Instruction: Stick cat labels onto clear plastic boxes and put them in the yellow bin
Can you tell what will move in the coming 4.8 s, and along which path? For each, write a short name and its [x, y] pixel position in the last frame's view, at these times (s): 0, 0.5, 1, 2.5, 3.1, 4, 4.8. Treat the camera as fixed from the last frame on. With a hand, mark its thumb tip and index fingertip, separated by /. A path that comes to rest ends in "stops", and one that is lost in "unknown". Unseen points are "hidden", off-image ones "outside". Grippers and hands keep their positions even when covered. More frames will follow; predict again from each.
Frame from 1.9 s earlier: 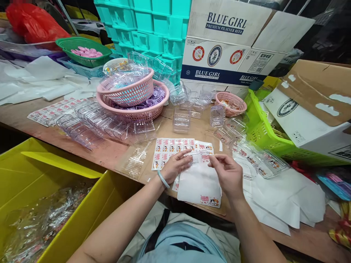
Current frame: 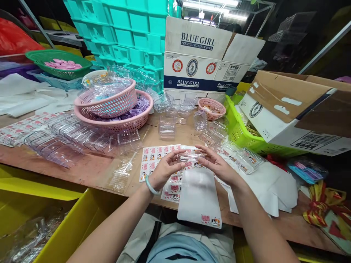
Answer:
clear plastic box: [189, 156] [226, 132] hidden hidden hidden hidden hidden
nearly empty white label sheet: [199, 196] [198, 189] [190, 160] [188, 156] [188, 165] stops
cat label sticker: [211, 220] [211, 220] [201, 177] [216, 164] [179, 159] [173, 140] [183, 159]
clear plastic box: [201, 121] [201, 121] [201, 121] [201, 121] [201, 121] [195, 113] [187, 159]
left hand: [186, 162]/[185, 149] [193, 175]/[197, 165] [170, 156]/[174, 155] [189, 166]/[189, 160] [179, 159]/[180, 160] [182, 138]/[180, 132] [176, 158]/[179, 156]
right hand: [199, 159]/[195, 147] [220, 130]/[227, 123] [203, 146]/[203, 138] [221, 159]/[217, 158] [177, 174]/[184, 153] [188, 118]/[199, 108] [189, 159]/[190, 160]

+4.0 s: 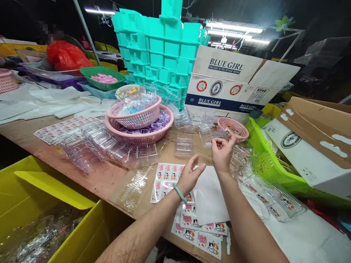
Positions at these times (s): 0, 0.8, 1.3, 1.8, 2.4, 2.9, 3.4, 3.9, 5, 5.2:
nearly empty white label sheet: [210, 196] [210, 196] [210, 196] [210, 196] [210, 196] [210, 196] [208, 196] [208, 191] outside [315, 255]
cat label sticker: [196, 167] [206, 192] [204, 197] [204, 199] [204, 199] [216, 214] hidden hidden hidden hidden
clear plastic box: [218, 137] [206, 190] [204, 193] [204, 195] [204, 194] [213, 201] [272, 173] hidden hidden hidden
left hand: [204, 165]/[201, 156] [197, 187]/[199, 184] [199, 187]/[200, 185] [199, 188]/[200, 185] [205, 203]/[200, 186] [209, 207]/[206, 182] [193, 200]/[195, 178] [198, 182]/[194, 164] [288, 217]/[308, 229] [291, 218]/[314, 222]
right hand: [212, 142]/[225, 133] [212, 193]/[213, 193] [209, 198]/[211, 200] [208, 199]/[210, 202] [213, 195]/[218, 203] [228, 203]/[223, 182] [264, 180]/[288, 178] [237, 199]/[247, 190] unknown

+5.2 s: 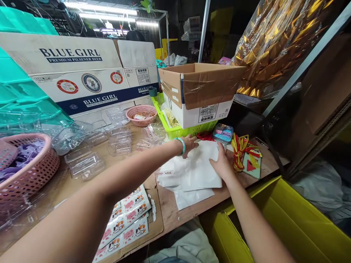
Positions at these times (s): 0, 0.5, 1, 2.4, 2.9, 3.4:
left hand: [184, 157]/[197, 149] [186, 159]/[199, 147] [83, 147]/[95, 138] unknown
right hand: [211, 158]/[218, 142] [199, 154]/[203, 139] [166, 172]/[172, 140] unknown

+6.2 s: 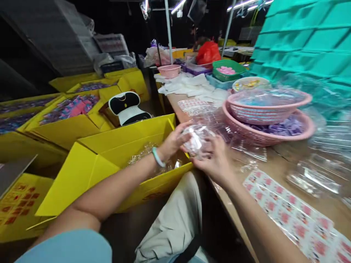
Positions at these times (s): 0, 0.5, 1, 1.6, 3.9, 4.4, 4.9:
bunch of labelled clear boxes: [197, 140] [169, 151] hidden hidden hidden hidden hidden
bunch of labelled clear boxes: hidden hidden outside outside [166, 143] hidden hidden
full sheet of cat labels: [282, 208] [282, 208] [282, 208] [282, 208] [282, 208] [281, 202] outside
left hand: [194, 134]/[195, 125] [171, 148]/[172, 151] outside outside unknown
right hand: [192, 159]/[204, 140] [163, 144]/[166, 142] outside unknown

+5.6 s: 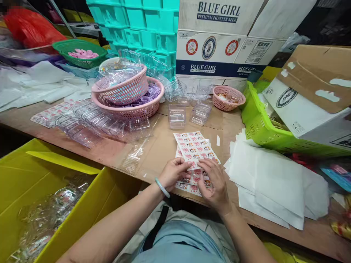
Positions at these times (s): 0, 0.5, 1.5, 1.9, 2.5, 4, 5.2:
full sheet of cat labels: [196, 149] [197, 148] [192, 155] stops
cat label sticker: hidden [196, 166] [191, 150] [171, 140] [168, 128] [181, 156] [180, 156]
clear plastic box: [177, 117] [177, 117] [177, 117] [177, 117] [183, 106] [189, 155] [187, 154]
left hand: [193, 163]/[186, 167] [198, 164]/[196, 171] [193, 155]/[199, 156] [176, 142]/[178, 140] [179, 128]/[167, 123] [182, 149]/[186, 148] [187, 159]/[186, 148]
right hand: [200, 174]/[196, 163] [198, 171]/[197, 168] [195, 165]/[190, 155] [193, 122]/[192, 124] [184, 105]/[194, 97] [191, 155]/[192, 155] [189, 155]/[191, 159]

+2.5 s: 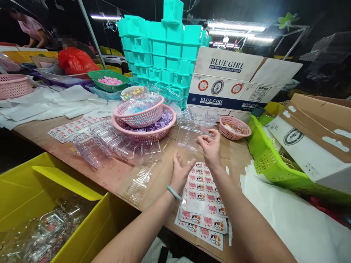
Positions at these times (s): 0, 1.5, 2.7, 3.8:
cat label sticker: [186, 162] [201, 196] [200, 196] [235, 164]
clear plastic box: [196, 137] [202, 190] [202, 190] [234, 164]
left hand: [193, 159]/[179, 150] [196, 183]/[198, 181] [202, 196]/[199, 181] [193, 188]/[189, 184]
right hand: [200, 138]/[209, 131] [206, 192]/[207, 191] [204, 192]/[205, 195] [225, 167]/[232, 158]

